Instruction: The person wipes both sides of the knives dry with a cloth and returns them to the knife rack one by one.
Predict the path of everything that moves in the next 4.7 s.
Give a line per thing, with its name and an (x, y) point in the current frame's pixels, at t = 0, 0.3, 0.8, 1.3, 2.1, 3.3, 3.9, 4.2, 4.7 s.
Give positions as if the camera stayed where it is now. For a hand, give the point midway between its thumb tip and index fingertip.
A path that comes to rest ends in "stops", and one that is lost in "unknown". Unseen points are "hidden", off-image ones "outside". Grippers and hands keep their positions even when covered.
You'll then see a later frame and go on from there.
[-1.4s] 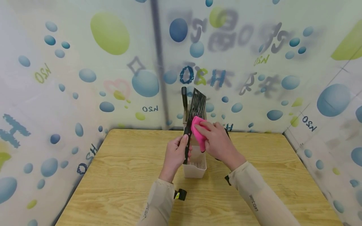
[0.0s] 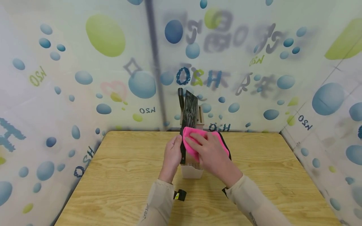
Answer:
black cleaver with striped blade: (188, 119) (188, 119) (188, 119) (191, 117) (192, 122) (188, 124) (193, 126) stops
pink cloth with black trim: (196, 137) (201, 140) (200, 137) (197, 132) (199, 122) (196, 120) (203, 116) (206, 114) (210, 111)
left hand: (180, 138) (180, 137) (180, 137) (182, 139) (186, 138) (182, 142) (185, 147) (186, 147) (189, 147)
right hand: (187, 144) (186, 150) (188, 145) (191, 134) (197, 122) (194, 119) (202, 113) (206, 110) (211, 106)

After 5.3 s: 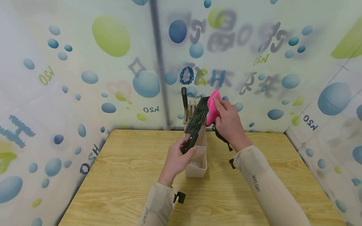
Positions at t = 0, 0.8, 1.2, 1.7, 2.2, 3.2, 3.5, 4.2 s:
black cleaver with striped blade: (196, 122) (199, 123) (198, 123) (193, 125) (200, 108) (196, 126) stops
pink cloth with black trim: (213, 109) (213, 110) (212, 113) (211, 117) (209, 119) (215, 111) (214, 109) (214, 114)
right hand: (213, 106) (212, 109) (208, 115) (198, 125) (193, 133) (202, 119) (206, 112) (211, 114)

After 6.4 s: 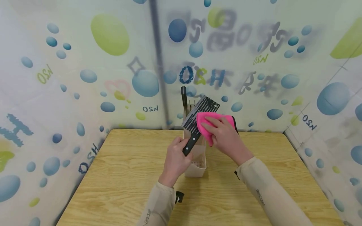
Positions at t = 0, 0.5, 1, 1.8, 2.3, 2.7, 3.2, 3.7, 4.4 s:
black cleaver with striped blade: (193, 122) (198, 125) (198, 125) (192, 138) (189, 126) (194, 127) (202, 129) (204, 127) (195, 128)
pink cloth with black trim: (210, 121) (216, 111) (215, 110) (209, 118) (210, 118) (208, 115) (211, 109) (215, 106) (204, 119)
left hand: (188, 146) (188, 147) (188, 148) (187, 147) (187, 147) (189, 145) (193, 152) (194, 154) (191, 148)
right hand: (204, 127) (211, 114) (208, 114) (192, 129) (196, 130) (204, 120) (211, 107) (215, 103) (202, 116)

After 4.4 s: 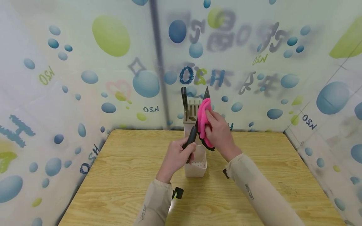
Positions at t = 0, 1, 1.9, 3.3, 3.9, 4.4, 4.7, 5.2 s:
black cleaver with striped blade: (196, 127) (202, 106) (199, 123) (200, 114) (199, 113) (200, 108) (200, 106) (201, 105)
pink cloth with black trim: (204, 119) (201, 121) (210, 117) (233, 153) (236, 159) (243, 156) stops
left hand: (192, 148) (192, 146) (191, 147) (184, 135) (184, 126) (187, 114) (188, 108) (192, 101)
right hand: (202, 116) (193, 133) (208, 120) (228, 146) (221, 144) (204, 142) (200, 144) (200, 147)

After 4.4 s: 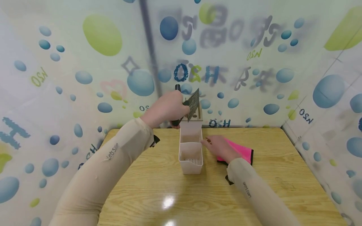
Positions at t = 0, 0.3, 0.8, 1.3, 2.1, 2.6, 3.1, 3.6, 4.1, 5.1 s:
black cleaver with striped blade: (192, 105) (191, 104) (193, 102) (195, 104) (196, 103) (196, 104) (196, 99) (197, 95) (197, 91) (198, 91)
left hand: (179, 112) (180, 106) (184, 99) (186, 101) (185, 94) (190, 88) (189, 84) (194, 81) (194, 78) (196, 79)
right hand: (200, 140) (196, 142) (196, 145) (195, 144) (195, 144) (197, 146) stops

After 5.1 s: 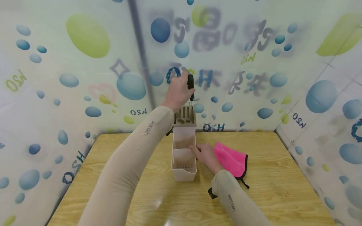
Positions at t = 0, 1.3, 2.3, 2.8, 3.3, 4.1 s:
black cleaver with striped blade: (192, 95) (193, 97) (193, 97) (193, 99) (191, 104) (191, 104)
left hand: (189, 83) (191, 95) (191, 99) (190, 99) (181, 109) (145, 130)

